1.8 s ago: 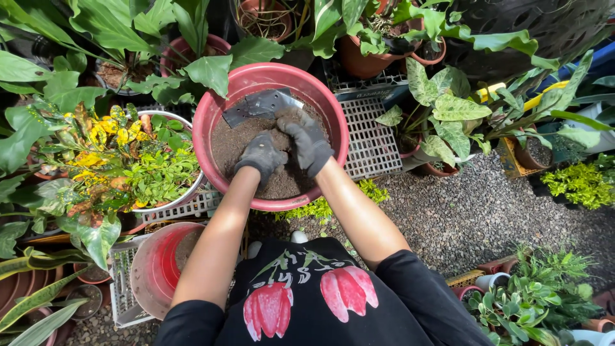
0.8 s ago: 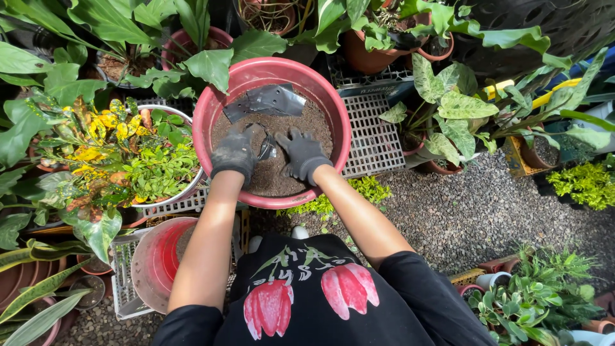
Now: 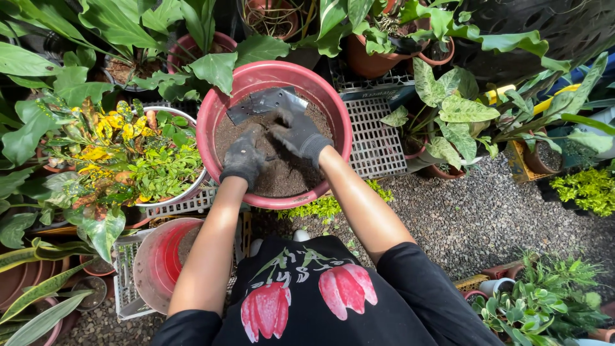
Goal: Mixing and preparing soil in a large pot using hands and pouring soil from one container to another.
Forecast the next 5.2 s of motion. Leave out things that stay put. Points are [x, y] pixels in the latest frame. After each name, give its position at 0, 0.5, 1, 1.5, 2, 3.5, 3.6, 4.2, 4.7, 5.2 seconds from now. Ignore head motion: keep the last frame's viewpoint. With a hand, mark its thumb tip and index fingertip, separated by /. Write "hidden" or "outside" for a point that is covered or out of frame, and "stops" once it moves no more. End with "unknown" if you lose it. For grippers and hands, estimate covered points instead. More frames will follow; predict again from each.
left hand: [260, 149]/[257, 127] [254, 147]/[248, 123] [265, 150]/[254, 137] [253, 137]/[246, 134] [253, 136]/[240, 134] [256, 135]/[250, 137] [257, 135]/[250, 137] [258, 148]/[249, 146] [256, 139]/[250, 130] [255, 135]/[250, 120]
right hand: [271, 130]/[271, 118] [277, 129]/[275, 123] [290, 179]/[288, 149] [277, 135]/[275, 124] [278, 137]/[285, 137] [282, 120]/[283, 107] [284, 125]/[289, 111] [284, 158]/[289, 137] [297, 173]/[290, 149] [282, 125]/[272, 121]

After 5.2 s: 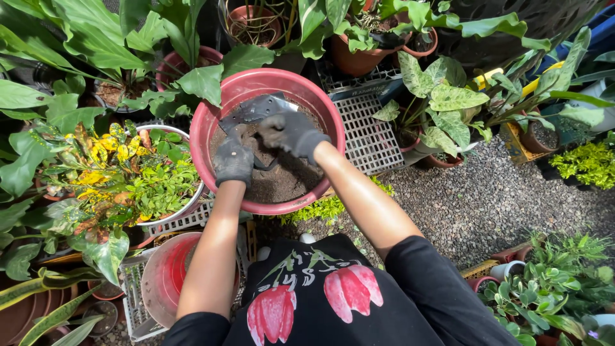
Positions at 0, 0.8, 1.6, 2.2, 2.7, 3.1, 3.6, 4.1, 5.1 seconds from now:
small black plastic grow bag: [259, 152] [266, 148] [267, 144] [272, 147] [269, 146] [266, 153] [261, 151] [264, 149] [262, 146]
left hand: [248, 142]/[241, 128] [250, 147]/[244, 146] [252, 142]/[235, 138] [272, 139]/[250, 148] [253, 155]/[251, 143] [246, 159]/[264, 142] [258, 154]/[265, 135] [239, 152]/[232, 145] [245, 149]/[231, 136]
right hand: [273, 129]/[263, 126] [276, 143]/[276, 130] [274, 136]/[276, 125] [283, 137]/[283, 129] [273, 153]/[276, 135] [266, 142]/[266, 134] [262, 151]/[267, 143] [281, 126]/[282, 120] [289, 129]/[286, 119]

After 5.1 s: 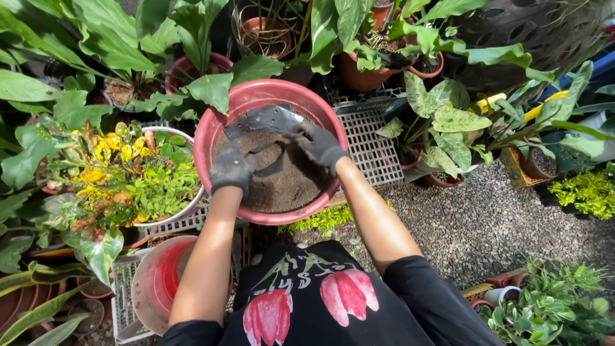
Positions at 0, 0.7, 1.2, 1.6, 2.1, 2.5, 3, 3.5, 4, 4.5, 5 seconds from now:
left hand: [249, 159]/[236, 145] [259, 160]/[256, 152] [258, 164]/[248, 146] [257, 162]/[248, 151] [256, 165]/[252, 158] [249, 164]/[238, 150] [242, 154]/[237, 147] [243, 149]/[237, 143] [244, 148]/[238, 149] [254, 169]/[251, 159] [253, 167]/[247, 161]
right hand: [294, 142]/[291, 132] [297, 181]/[290, 163] [270, 132]/[263, 129] [272, 129]/[268, 126] [287, 187]/[277, 167] [286, 184]/[279, 174] [277, 141]/[272, 140] [265, 142]/[268, 135] [269, 151]/[270, 141] [282, 162]/[280, 154] [293, 203]/[281, 172]

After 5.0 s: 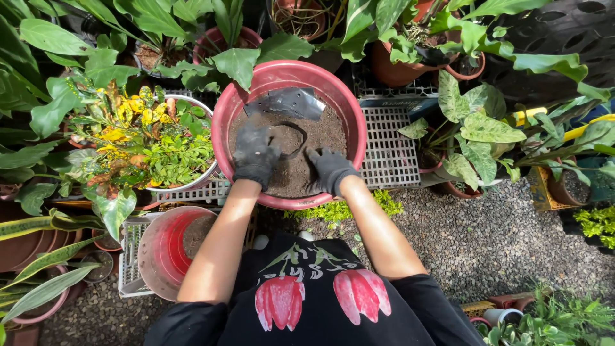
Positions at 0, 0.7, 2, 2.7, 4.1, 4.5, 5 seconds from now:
left hand: [279, 142]/[275, 136] [269, 131]/[265, 124] [285, 145]/[266, 146] [273, 146]/[273, 143] [274, 139]/[266, 134] [286, 125]/[271, 126] [296, 141]/[270, 125]
right hand: [313, 185]/[306, 153] [321, 153]/[320, 145] [314, 153]/[298, 133] [317, 156]/[300, 136] [291, 134]/[293, 121] [319, 135]/[316, 123] [299, 178]/[302, 150]

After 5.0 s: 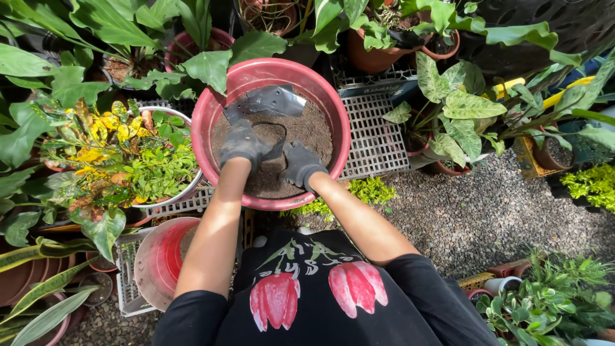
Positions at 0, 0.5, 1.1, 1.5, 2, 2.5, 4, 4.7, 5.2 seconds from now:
left hand: [274, 143]/[247, 130] [254, 125]/[247, 127] [244, 131]/[247, 123] [260, 132]/[251, 118] [263, 163]/[264, 156] [259, 126]/[250, 122] [249, 134]/[251, 123] [258, 131]/[258, 122] [252, 136]/[247, 124]
right hand: [283, 179]/[283, 151] [274, 118]/[269, 100] [277, 117]/[275, 109] [292, 146]/[278, 127] [285, 158]/[277, 138] [297, 142]/[281, 126] [275, 126]/[273, 121] [275, 122]/[275, 113] [274, 136]/[271, 117]

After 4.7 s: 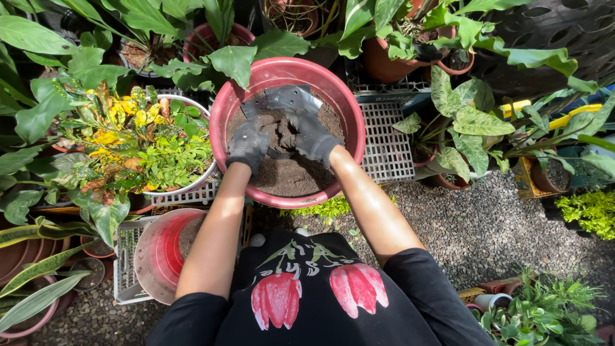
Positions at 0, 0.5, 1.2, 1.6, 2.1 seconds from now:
left hand: [269, 128]/[270, 119] [263, 133]/[259, 120] [160, 121]/[150, 110] [254, 138]/[250, 134] [274, 132]/[268, 124]
right hand: [288, 121]/[287, 112] [285, 135]/[285, 116] [195, 207]/[181, 200] [288, 126]/[282, 117] [302, 132]/[303, 118]

